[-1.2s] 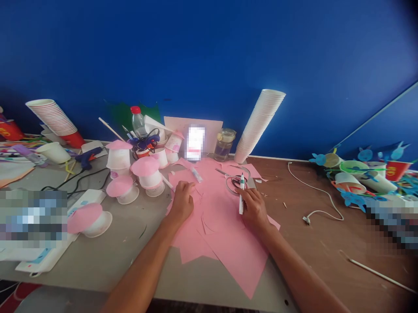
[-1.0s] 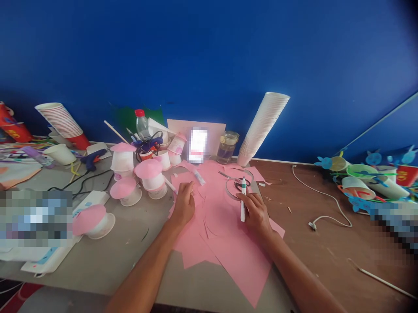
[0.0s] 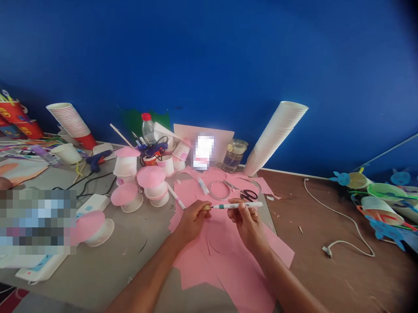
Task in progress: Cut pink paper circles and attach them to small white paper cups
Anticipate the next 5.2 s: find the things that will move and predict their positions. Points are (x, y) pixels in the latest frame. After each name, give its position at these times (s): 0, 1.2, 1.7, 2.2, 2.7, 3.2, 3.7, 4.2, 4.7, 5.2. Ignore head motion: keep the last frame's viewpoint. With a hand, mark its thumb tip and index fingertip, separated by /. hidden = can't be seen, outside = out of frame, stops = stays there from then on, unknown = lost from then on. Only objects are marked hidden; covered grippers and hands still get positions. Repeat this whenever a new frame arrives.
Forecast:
white marker pen: (238, 205) (235, 210) (234, 214) (232, 218) (195, 181) (192, 188) stops
yellowish marker cap: (207, 208) hidden hidden hidden hidden (187, 202) stops
black-handled scissors: (243, 192) (243, 192) (243, 192) (243, 192) (243, 192) (241, 192) (244, 194) (258, 211) (251, 212) (256, 212)
left hand: (205, 209)/(212, 206) (212, 226)/(220, 214) unknown
right hand: (240, 202)/(229, 202) (233, 213)/(223, 218) unknown

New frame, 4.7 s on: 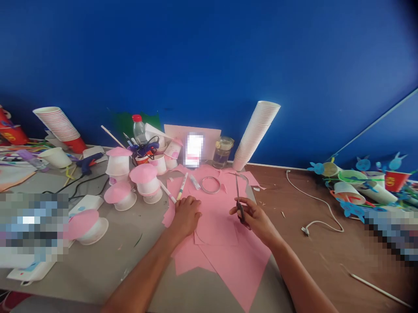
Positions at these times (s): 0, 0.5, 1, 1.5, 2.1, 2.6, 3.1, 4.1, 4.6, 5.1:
black-handled scissors: (238, 202) (243, 201) (243, 203) (245, 202) (247, 205) (226, 216) (222, 217) (226, 215) stops
pink paper piece with traced circle: (216, 228) (216, 216) (219, 188) (224, 197) (208, 195) (200, 190) hidden hidden hidden (207, 199)
left hand: (198, 213)/(202, 208) (197, 205)/(197, 204) (205, 204)/(201, 201) (210, 211)/(211, 210) (202, 201)/(205, 198) (197, 199)/(200, 202) unknown
right hand: (238, 210)/(235, 200) (240, 207)/(241, 197) (241, 205)/(233, 201) (235, 210)/(238, 200) (239, 209)/(235, 202) (219, 219)/(215, 213) (216, 220)/(215, 225) (221, 215)/(220, 224) stops

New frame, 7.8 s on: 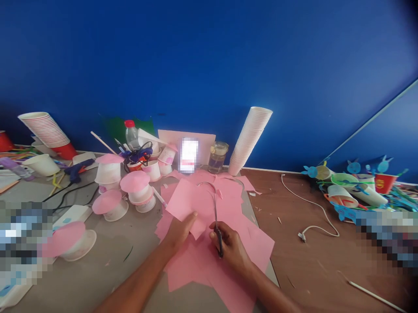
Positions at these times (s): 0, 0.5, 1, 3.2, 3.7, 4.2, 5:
black-handled scissors: (217, 226) (219, 226) (220, 226) (213, 230) (219, 228) (232, 220) (233, 214)
pink paper piece with traced circle: (191, 206) (194, 208) (195, 209) (185, 205) hidden hidden (205, 218)
left hand: (196, 212)/(196, 222) (199, 215)/(194, 226) (200, 215)/(192, 226) (187, 215)/(187, 214) unknown
right hand: (208, 232)/(211, 232) (212, 230)/(211, 230) (213, 229)/(212, 230) (209, 236)/(210, 239) (214, 232)/(213, 234) (224, 225)/(220, 215) (223, 224)/(225, 215)

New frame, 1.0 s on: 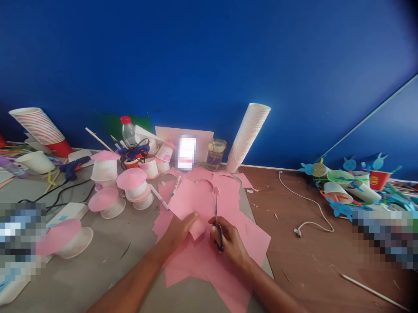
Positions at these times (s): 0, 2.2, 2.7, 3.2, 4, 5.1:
black-handled scissors: (217, 223) (211, 227) (216, 225) (229, 217) (231, 211) (236, 208)
pink paper piece with traced circle: (192, 206) (183, 202) hidden hidden (202, 215) (209, 205)
left hand: (197, 212)/(189, 223) (185, 212)/(185, 211) unknown
right hand: (210, 225)/(209, 227) (206, 233)/(207, 236) (211, 228)/(210, 230) (221, 221)/(217, 212) (220, 220)/(222, 212) (223, 212)/(226, 207)

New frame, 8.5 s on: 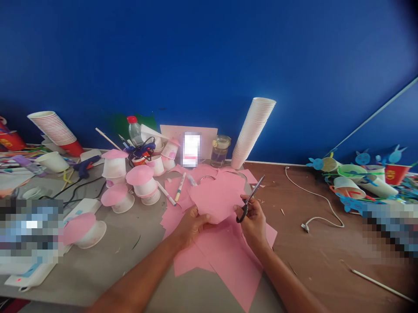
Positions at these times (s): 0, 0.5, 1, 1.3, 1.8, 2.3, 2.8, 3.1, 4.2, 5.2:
black-handled scissors: (248, 201) (243, 201) (226, 213) (215, 217) stops
pink paper piece with traced circle: (216, 199) (213, 201) (199, 189) stops
left hand: (214, 216)/(215, 208) (204, 204)/(211, 205) (193, 195)/(200, 191) (192, 195)/(201, 189) (196, 196)/(206, 191) (197, 195)/(206, 189) (196, 195)/(207, 190) (196, 195)/(206, 189) (195, 195)/(203, 189) (195, 195)/(201, 194)
right hand: (234, 206)/(241, 197) (231, 207)/(236, 198) (220, 216)/(218, 210) (210, 223)/(209, 216) (211, 220)/(209, 215) (211, 219)/(209, 216) (210, 218)/(209, 216) (210, 219)/(208, 216) (210, 221)/(210, 218) (209, 222)/(210, 220)

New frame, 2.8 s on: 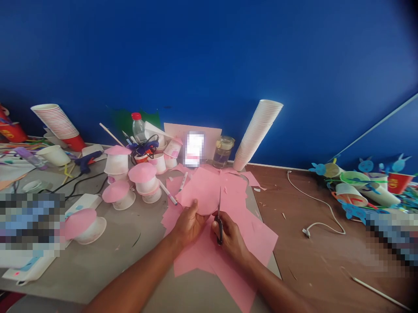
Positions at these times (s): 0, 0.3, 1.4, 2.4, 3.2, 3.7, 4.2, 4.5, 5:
left hand: (199, 195)/(209, 190) (198, 195)/(209, 190) (198, 195)/(206, 189) (198, 195)/(204, 194) (198, 195)/(198, 200) (196, 194)/(196, 197) (191, 195)/(191, 196) (190, 194)/(189, 197) (191, 192)/(194, 191)
right hand: (213, 219)/(211, 217) (212, 219)/(210, 217) (212, 221)/(212, 219) (211, 223)/(211, 220) (212, 223)/(211, 222) (211, 226)/(212, 223) stops

